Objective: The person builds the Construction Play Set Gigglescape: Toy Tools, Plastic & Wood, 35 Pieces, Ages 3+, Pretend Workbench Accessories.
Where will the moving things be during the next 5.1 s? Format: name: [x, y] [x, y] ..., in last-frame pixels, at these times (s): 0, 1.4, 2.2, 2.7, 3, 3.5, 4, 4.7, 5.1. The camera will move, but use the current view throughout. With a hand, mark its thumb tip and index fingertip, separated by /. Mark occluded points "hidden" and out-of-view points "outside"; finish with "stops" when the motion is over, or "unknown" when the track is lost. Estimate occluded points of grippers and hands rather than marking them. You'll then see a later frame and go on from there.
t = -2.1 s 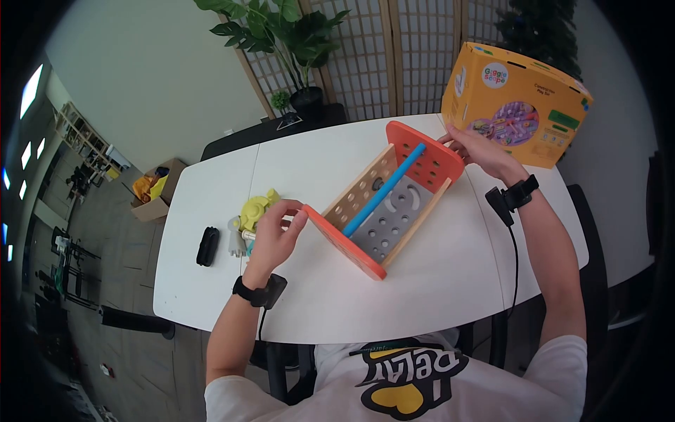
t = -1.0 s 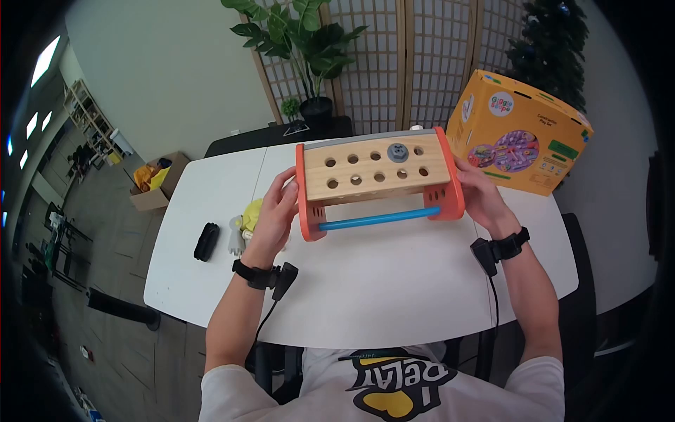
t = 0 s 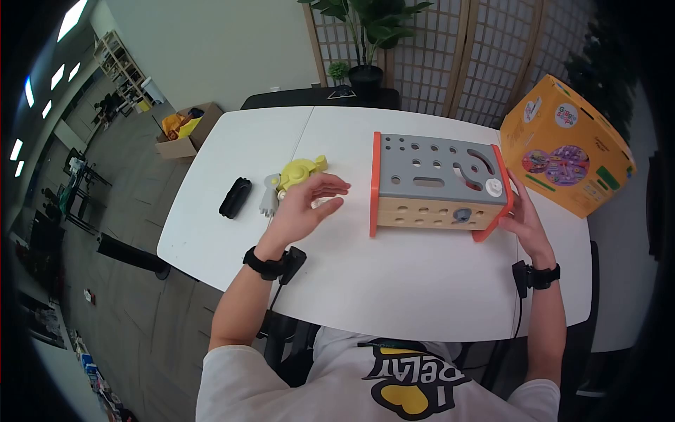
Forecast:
orange toy gear: hidden [280, 233] [326, 216] [383, 224] [421, 240] [433, 233] [440, 220] [439, 215] [434, 209]
white toy bolt: hidden [274, 203] [307, 224] [378, 230] [415, 227] [428, 226] hidden hidden [428, 217]
left hand: [338, 204]/[345, 187] [276, 210]/[269, 206] [305, 232]/[303, 216] [370, 249]/[367, 227] [405, 246]/[405, 225] [415, 243]/[413, 222] [423, 233]/[439, 184] [425, 224]/[436, 185] [425, 216]/[437, 184]
right hand: [500, 221]/[507, 170] [297, 250]/[290, 231] [341, 214]/[332, 211] [395, 227]/[384, 216] [422, 248]/[416, 231] [428, 244]/[430, 227] [430, 227]/[432, 214] [435, 223]/[432, 207] [449, 233]/[452, 212]

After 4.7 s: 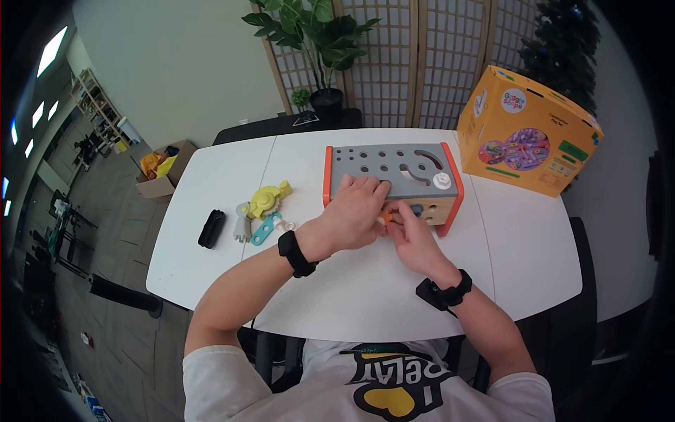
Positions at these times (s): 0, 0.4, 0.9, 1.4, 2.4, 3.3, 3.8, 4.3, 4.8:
wooden toy toolbox workbench with red ends: [392, 187] [392, 183] [389, 187] [385, 190] [385, 191] [400, 200] [396, 197] [398, 198] [403, 196]
orange toy gear: [387, 217] [378, 212] [374, 216] [374, 216] [374, 216] [409, 222] stops
white toy bolt: hidden [375, 220] [375, 223] [375, 223] [375, 223] [415, 228] stops
yellow and gray toy circular saw: [265, 203] [265, 203] [264, 202] [274, 149] [338, 150] [381, 161] stops
white toy bolt: [282, 225] [282, 225] [282, 225] [282, 225] [282, 225] [282, 225] [281, 227] [322, 205] hidden
left hand: [381, 229]/[385, 191] [377, 221]/[383, 190] [248, 221]/[247, 203] [258, 161]/[254, 146] [338, 152]/[338, 126] [265, 221]/[274, 212] [276, 232]/[277, 219] [328, 216]/[316, 205] [366, 258]/[333, 182]
right hand: [391, 226]/[385, 212] [402, 233]/[404, 213] [436, 185]/[432, 172] [437, 184]/[429, 173] [439, 184]/[430, 173] [455, 174]/[443, 167] [453, 173]/[444, 169] [453, 173]/[444, 169] [452, 201]/[456, 154]

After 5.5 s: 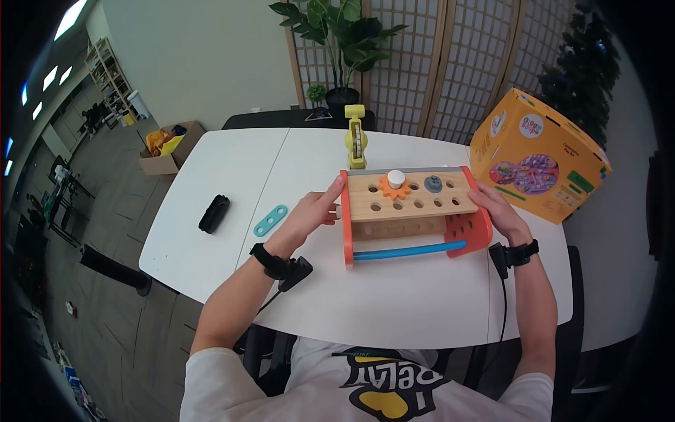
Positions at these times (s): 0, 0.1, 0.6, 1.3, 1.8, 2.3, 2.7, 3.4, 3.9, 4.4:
yellow and gray toy circular saw: [355, 137] [354, 145] [358, 155] stops
white toy nut: hidden hidden hidden [326, 193] [374, 208] [372, 234] [364, 224] stops
left hand: [338, 177]/[341, 196] [337, 177]/[343, 200] [316, 186]/[319, 198] [323, 198]/[325, 190] [366, 224]/[369, 212] [334, 208]/[331, 204] [338, 223]/[336, 219] stops
right hand: [471, 188]/[460, 178] [468, 187]/[456, 182] [486, 186]/[478, 172] [393, 251]/[389, 225] [378, 218]/[373, 203] [377, 239]/[375, 231] [368, 228]/[367, 224] [369, 231]/[367, 227] [369, 230]/[366, 223] [370, 229]/[365, 221]

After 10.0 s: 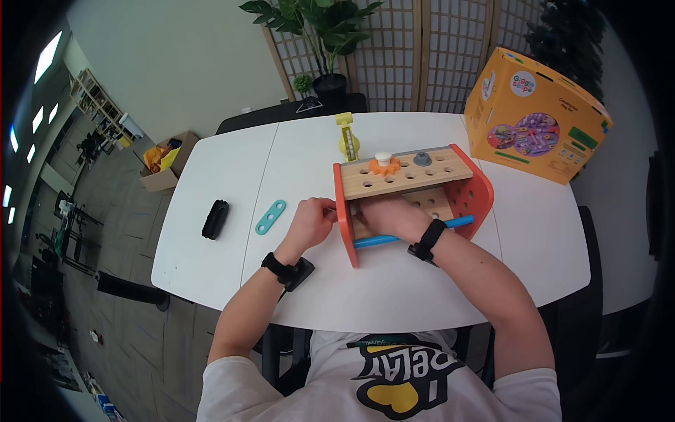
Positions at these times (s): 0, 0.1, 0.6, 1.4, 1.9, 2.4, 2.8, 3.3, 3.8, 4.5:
wooden toy toolbox workbench with red ends: [411, 196] [411, 196] [411, 196] [412, 197] [411, 198] [411, 195] [403, 170] stops
orange toy gear: [384, 166] [384, 166] [384, 166] [384, 166] [384, 166] [387, 160] [391, 172] [389, 202] stops
white toy bolt: [383, 158] [383, 158] [383, 158] [383, 158] [383, 158] [388, 151] [393, 175] [392, 210] stops
yellow and gray toy circular saw: [347, 137] [347, 137] [347, 137] [347, 137] [347, 137] [350, 127] [346, 90] [350, 125] stops
teal three-hole strip: [270, 217] [270, 217] [270, 217] [270, 217] [270, 217] [270, 217] [270, 217] [270, 217] [278, 195] [353, 174]
left hand: [335, 214]/[338, 208] [336, 215]/[339, 209] [334, 214]/[339, 209] [331, 214]/[338, 208] [333, 192]/[333, 199] [349, 178]/[345, 179] [353, 202]/[344, 156] [337, 214]/[336, 188] [279, 204]/[277, 192] [350, 185]/[351, 167]
right hand: [362, 214]/[363, 208] [368, 215]/[362, 209] [362, 215]/[357, 207] [363, 213]/[359, 206] [401, 214]/[400, 198] [471, 156]/[458, 164] [469, 183]/[471, 142] [463, 203]/[464, 149] [463, 200]/[459, 148] [462, 198]/[458, 147]

